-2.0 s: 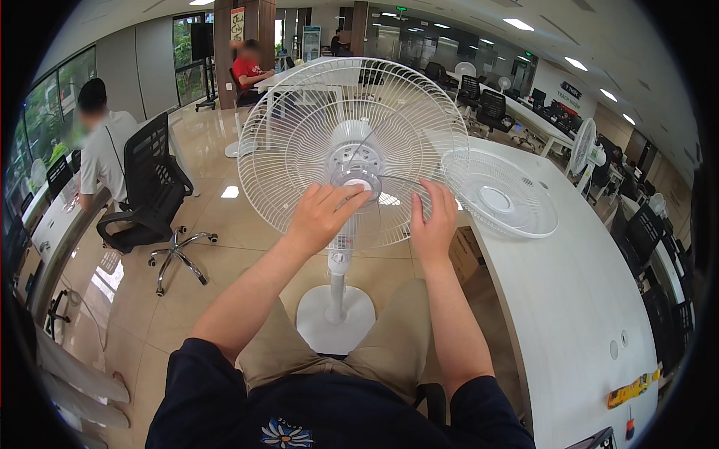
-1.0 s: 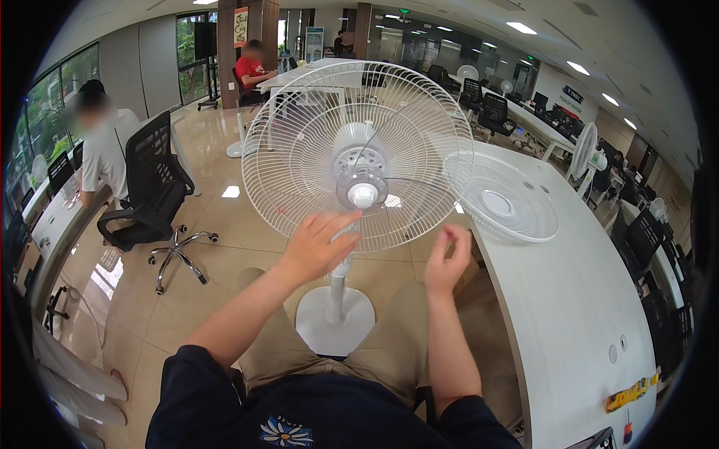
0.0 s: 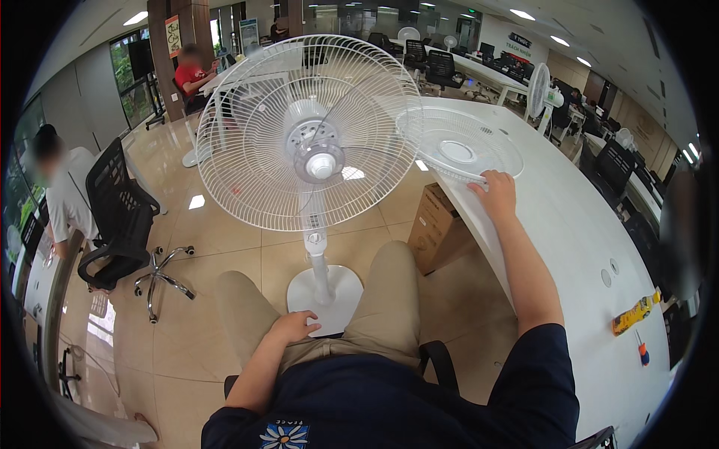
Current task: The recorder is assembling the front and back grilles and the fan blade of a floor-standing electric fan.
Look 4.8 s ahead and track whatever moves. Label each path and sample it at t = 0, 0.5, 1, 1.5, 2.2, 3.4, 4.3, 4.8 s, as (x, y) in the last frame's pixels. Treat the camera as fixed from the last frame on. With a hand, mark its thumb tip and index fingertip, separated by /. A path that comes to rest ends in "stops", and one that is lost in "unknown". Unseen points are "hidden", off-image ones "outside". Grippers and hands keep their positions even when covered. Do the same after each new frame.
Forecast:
white Toshiba front fan grille: (461, 146) (474, 145) (526, 153) (557, 168) (565, 206) (480, 315) (432, 297) (311, 188)
left hand: (320, 328)/(314, 318) (323, 325)/(318, 316) (325, 324)/(321, 313) (325, 325)/(321, 314) (344, 314)/(345, 297) (429, 377)/(427, 332) (370, 339)/(380, 326) (136, 377)/(163, 321)
right hand: (473, 185)/(485, 178) (497, 172)/(514, 171) (557, 144)/(570, 155) (608, 137)/(615, 158) (657, 163)/(650, 161) (447, 321)/(497, 304) (479, 211)/(503, 200) (521, 113)/(494, 101)

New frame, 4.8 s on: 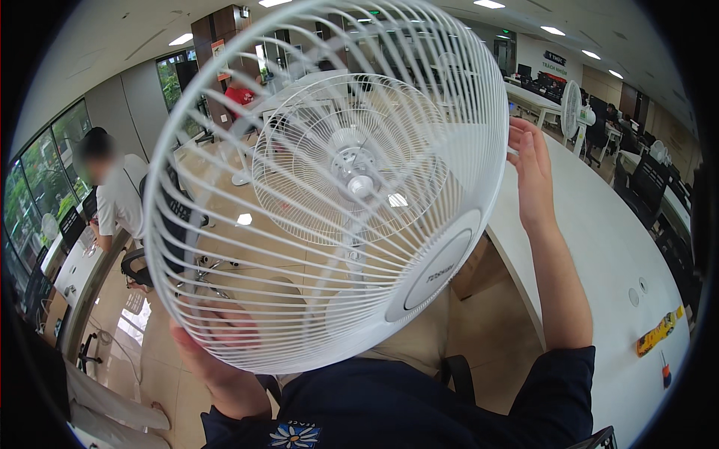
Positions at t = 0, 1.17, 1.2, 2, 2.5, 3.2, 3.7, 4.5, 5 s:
white Toshiba front fan grille: (337, 196) (361, 169) (361, 168) (358, 167) stops
left hand: (177, 333)/(212, 291) (261, 209)/(254, 195) (260, 208)/(254, 195) (260, 197)/(257, 185) (260, 199)/(258, 189) (262, 204)/(258, 192) (260, 201)/(260, 190) (264, 208)/(262, 196) (258, 214)/(257, 203)
right hand: (527, 132)/(504, 124) (480, 152)/(463, 155) (479, 153)/(463, 155) (470, 153)/(461, 158) (465, 154)/(458, 162) (463, 154)/(457, 162) (465, 153)/(449, 154) (461, 143)/(452, 140) (434, 155)/(453, 135)

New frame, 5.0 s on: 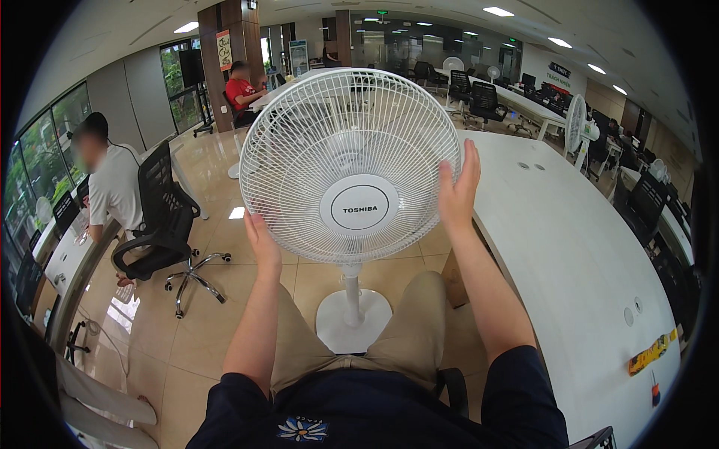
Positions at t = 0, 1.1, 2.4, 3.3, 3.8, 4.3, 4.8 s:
left hand: (252, 213)/(251, 202) (256, 212)/(259, 204) (256, 213)/(253, 200) (240, 168)/(262, 170) (231, 170)/(256, 171) (229, 179)/(250, 175) (228, 195)/(249, 184)
right hand: (440, 163)/(460, 143) (382, 193)/(436, 153) (463, 169)/(461, 162) (476, 156)/(448, 158) (474, 153)/(443, 160) (468, 185)/(443, 177) (447, 219)/(430, 202)

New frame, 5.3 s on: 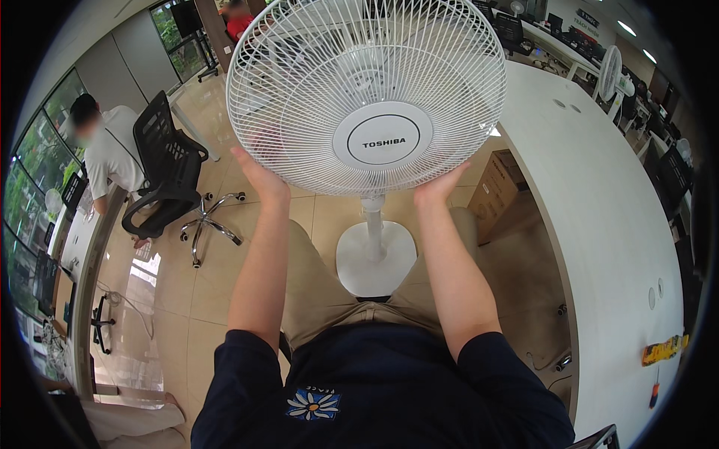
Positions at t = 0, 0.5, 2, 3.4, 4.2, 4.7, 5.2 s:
white Toshiba front fan grille: (368, 95) (379, 101) (386, 96) (383, 95) (373, 97) (368, 95) (366, 90)
left hand: (230, 150)/(248, 128) (247, 156)/(265, 131) (256, 166)/(283, 152) (305, 210)/(293, 195) (260, 126)/(251, 122) (284, 156)/(261, 141) (251, 135)/(243, 121)
right hand: (469, 164)/(451, 142) (431, 162)/(414, 140) (424, 218)/(410, 218) (444, 188)/(450, 178) (494, 123)/(496, 116) (481, 136)/(495, 121) (501, 115)/(489, 105)

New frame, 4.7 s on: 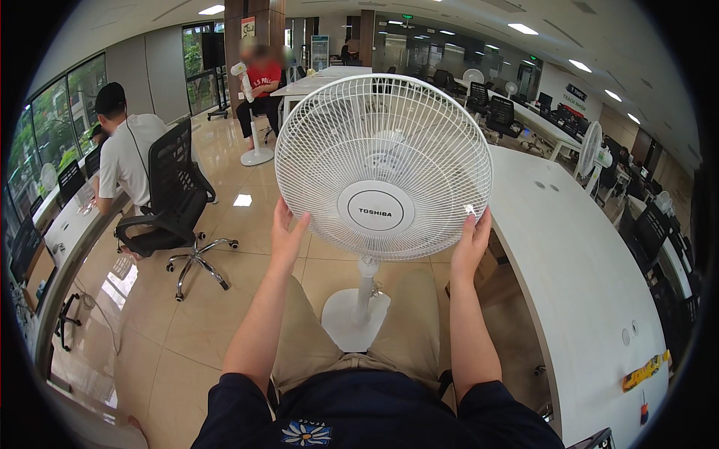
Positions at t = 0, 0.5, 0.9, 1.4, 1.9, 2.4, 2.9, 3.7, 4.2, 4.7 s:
left hand: (306, 213)/(284, 194) (284, 187)/(274, 173) (306, 199)/(285, 178) (284, 192)/(274, 178) (310, 285)/(306, 275) (332, 322)/(323, 312) (339, 338)/(326, 330) (358, 333)/(363, 333) (367, 338)/(373, 338) (370, 341)/(370, 337)
right hand: (472, 215)/(484, 203) (489, 198)/(479, 189) (491, 195)/(478, 193) (485, 209)/(477, 202) (478, 233)/(459, 226) (383, 321)/(389, 308) (384, 318)/(389, 306) (341, 334)/(349, 333) (346, 334)/(350, 335) (358, 327)/(358, 329)

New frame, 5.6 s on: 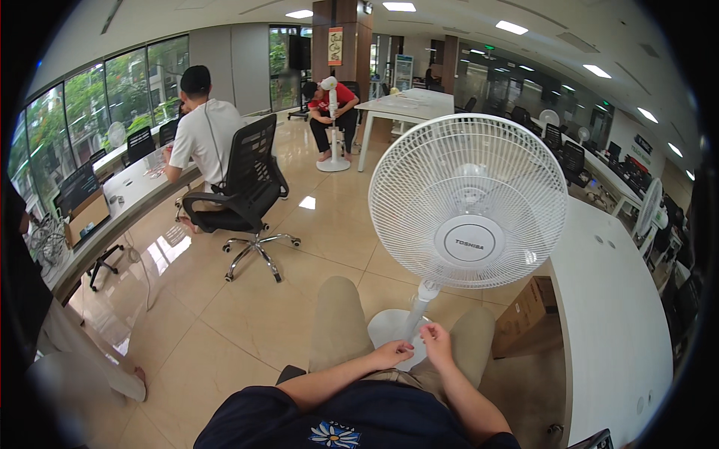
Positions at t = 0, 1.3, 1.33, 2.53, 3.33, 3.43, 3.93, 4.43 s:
left hand: (412, 355)/(411, 350) (370, 318)/(360, 301) (370, 319)/(360, 302) (368, 321)/(359, 307) stops
right hand: (423, 329)/(422, 329) (407, 368)/(409, 365) (405, 370)/(408, 366) (393, 369)/(396, 367) stops

